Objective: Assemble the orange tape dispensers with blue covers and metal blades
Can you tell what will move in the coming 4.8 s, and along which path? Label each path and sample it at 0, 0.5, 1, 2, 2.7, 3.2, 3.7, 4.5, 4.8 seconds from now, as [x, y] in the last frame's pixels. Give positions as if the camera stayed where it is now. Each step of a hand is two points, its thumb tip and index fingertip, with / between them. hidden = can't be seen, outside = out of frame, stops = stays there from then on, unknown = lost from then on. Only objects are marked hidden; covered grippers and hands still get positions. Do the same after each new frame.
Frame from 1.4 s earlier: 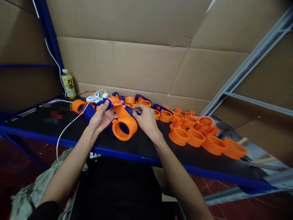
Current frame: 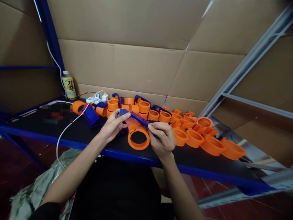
orange tape dispenser body: [137, 132] [135, 135] [135, 133] [164, 108] [159, 110] stops
blue dispenser cover: [140, 120] [145, 134] [144, 140] [159, 99] [158, 103] stops
orange tape dispenser body: [176, 119] [176, 119] [176, 119] [176, 119] [176, 119] [177, 111] [179, 96] [130, 133] [131, 135]
left hand: [130, 113]/[127, 111] [137, 128]/[135, 112] [136, 141]/[138, 115] [132, 114]/[135, 113] [136, 118]/[142, 121] [138, 121]/[142, 123] [138, 121]/[142, 120] [134, 113]/[137, 114] [136, 115]/[137, 115]
right hand: [149, 128]/[147, 129] [145, 124]/[144, 120] [145, 126]/[148, 129] [161, 107]/[163, 99] unknown

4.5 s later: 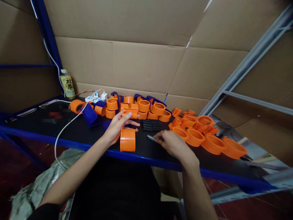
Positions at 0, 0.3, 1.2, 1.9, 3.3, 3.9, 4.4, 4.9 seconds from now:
orange tape dispenser body: [128, 133] [129, 134] [131, 146] [132, 145] [130, 141] [134, 145] [132, 144] [128, 141]
serrated metal blade: [152, 138] [153, 139] [149, 125] [140, 121] [136, 119] [139, 120] [136, 117] [131, 113]
black roller: hidden hidden hidden hidden [147, 125] [141, 123] [135, 119] [133, 117]
left hand: [133, 112]/[135, 113] [135, 114]/[136, 114] [144, 127]/[143, 126] [142, 124]/[143, 125] [139, 122]/[141, 123] [143, 126]/[142, 124] [139, 121]/[141, 119] [131, 114]/[139, 116]
right hand: [157, 139]/[153, 139] [160, 138]/[156, 140] [154, 128]/[153, 128] [151, 123]/[146, 120] [150, 128]/[148, 126] [144, 124]/[143, 123] [145, 127]/[137, 122] [144, 125]/[139, 116]

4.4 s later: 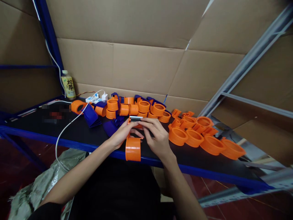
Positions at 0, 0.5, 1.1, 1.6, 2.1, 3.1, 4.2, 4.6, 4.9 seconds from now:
orange tape dispenser body: [133, 143] [129, 141] [118, 131] [107, 124] [112, 129] [129, 144] [132, 151] [132, 152] [142, 155]
serrated metal blade: [136, 117] [131, 114] hidden hidden hidden [137, 120] [139, 119] [140, 121] [143, 119]
black roller: [136, 120] [134, 117] [121, 109] [108, 102] [117, 107] [136, 123] [138, 123] [140, 125] [143, 124]
small blue end cap: hidden hidden hidden [129, 130] [135, 132] [142, 126] [146, 129] [146, 131] [152, 129]
left hand: [139, 122]/[141, 119] [132, 115]/[139, 117] [119, 106]/[126, 110] [107, 98]/[114, 103] [115, 103]/[122, 107] [136, 119]/[139, 123] [143, 128]/[142, 126] [145, 130]/[143, 126] [136, 121]/[149, 122]
right hand: [145, 127]/[137, 122] [145, 126]/[139, 117] [136, 128]/[133, 117] [130, 134]/[127, 127] [136, 133]/[132, 130] [143, 130]/[140, 120] [147, 133]/[147, 125] [150, 134]/[148, 127] [152, 132]/[153, 130]

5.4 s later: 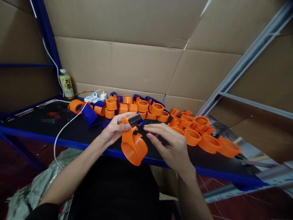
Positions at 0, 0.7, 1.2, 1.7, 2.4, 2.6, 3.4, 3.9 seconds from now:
orange tape dispenser body: [133, 142] [133, 135] [124, 128] [103, 115] [115, 124] [129, 126] [134, 126] [127, 122]
serrated metal blade: [140, 114] [137, 110] hidden hidden hidden hidden hidden [115, 108]
small blue end cap: [141, 123] [124, 112] [113, 106] [89, 93] [104, 102] [119, 109] [120, 110] [119, 117]
blue dispenser cover: [106, 125] [106, 125] [106, 125] [106, 125] [138, 109] [148, 108] [138, 114] [135, 118]
left hand: [131, 125]/[138, 115] [129, 111]/[135, 111] [111, 99]/[128, 105] [87, 88]/[99, 89] [104, 97]/[113, 98] [121, 108]/[122, 104] [122, 110]/[121, 104] [129, 122]/[120, 102]
right hand: [149, 134]/[145, 131] [136, 135]/[138, 134] [129, 127]/[125, 127] [121, 135]/[117, 128] [145, 118]/[149, 116] [159, 118]/[161, 113] [149, 121]/[151, 119] [142, 126]/[141, 122]

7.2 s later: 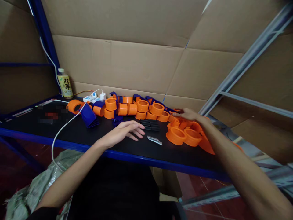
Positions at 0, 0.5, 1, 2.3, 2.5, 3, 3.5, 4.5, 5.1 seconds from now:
orange tape dispenser body: hidden [198, 120] [187, 114] [133, 129] [125, 129] [126, 135] [128, 141] [122, 134] [132, 140]
serrated metal blade: [154, 139] [154, 139] [154, 139] hidden hidden [150, 139] [150, 124] [130, 113] [133, 117]
black roller: hidden hidden hidden hidden hidden hidden hidden [146, 127] [143, 121]
left hand: [140, 123]/[145, 128] [141, 124]/[146, 129] [141, 125]/[145, 129] [129, 111]/[134, 108] [126, 109]/[129, 109] [133, 115]/[135, 115] [139, 125]/[139, 124] [130, 114]/[133, 116] [136, 120]/[137, 121]
right hand: [176, 114]/[176, 110] [191, 118]/[188, 113] [187, 117]/[189, 110] [141, 144]/[138, 123] [150, 136]/[146, 133] [155, 139]/[155, 141] [155, 125]/[154, 127] [149, 127]/[147, 125] [146, 124]/[146, 120]

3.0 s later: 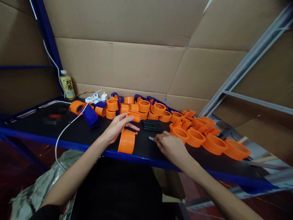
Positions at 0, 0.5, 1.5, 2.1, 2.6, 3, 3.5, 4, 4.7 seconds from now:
orange tape dispenser body: [128, 135] [130, 141] [124, 134] [134, 140] [133, 144] [114, 130] [108, 127] [125, 139] [127, 145]
serrated metal blade: [152, 139] [152, 124] [132, 113] [135, 117] [135, 118] [120, 104] [113, 100] [130, 114] [135, 119]
black roller: hidden hidden [148, 127] [145, 121] [134, 120] [119, 108] [112, 104] [131, 117] [135, 123]
small blue end cap: hidden hidden hidden hidden hidden hidden [131, 137] [143, 120] [141, 126]
left hand: [135, 115]/[137, 115] [141, 125]/[141, 124] [131, 114]/[135, 116] [138, 120]/[139, 121] [138, 121]/[138, 120] [118, 104]/[123, 106] [111, 100]/[118, 102] [133, 114]/[135, 116] [138, 120]/[139, 122]
right hand: [157, 139]/[157, 141] [157, 125]/[156, 127] [151, 127]/[149, 125] [148, 124]/[148, 120] [142, 128]/[136, 121] [136, 135]/[130, 128] [133, 138]/[128, 135] [144, 121]/[144, 119] [142, 131]/[141, 121]

